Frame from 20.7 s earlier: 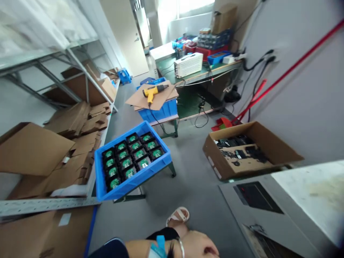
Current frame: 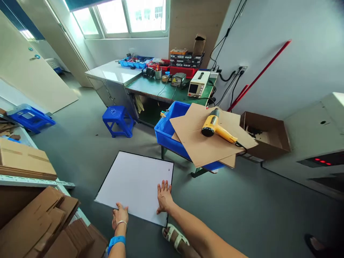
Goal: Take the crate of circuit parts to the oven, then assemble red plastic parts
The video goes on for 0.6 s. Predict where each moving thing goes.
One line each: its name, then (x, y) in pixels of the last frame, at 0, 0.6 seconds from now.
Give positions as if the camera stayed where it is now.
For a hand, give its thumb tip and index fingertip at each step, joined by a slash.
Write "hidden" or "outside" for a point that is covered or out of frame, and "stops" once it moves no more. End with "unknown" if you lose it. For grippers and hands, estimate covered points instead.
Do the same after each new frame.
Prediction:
green metal cart with white top: (137, 186) (108, 143)
right hand: (157, 215)/(159, 184) (123, 165)/(127, 149)

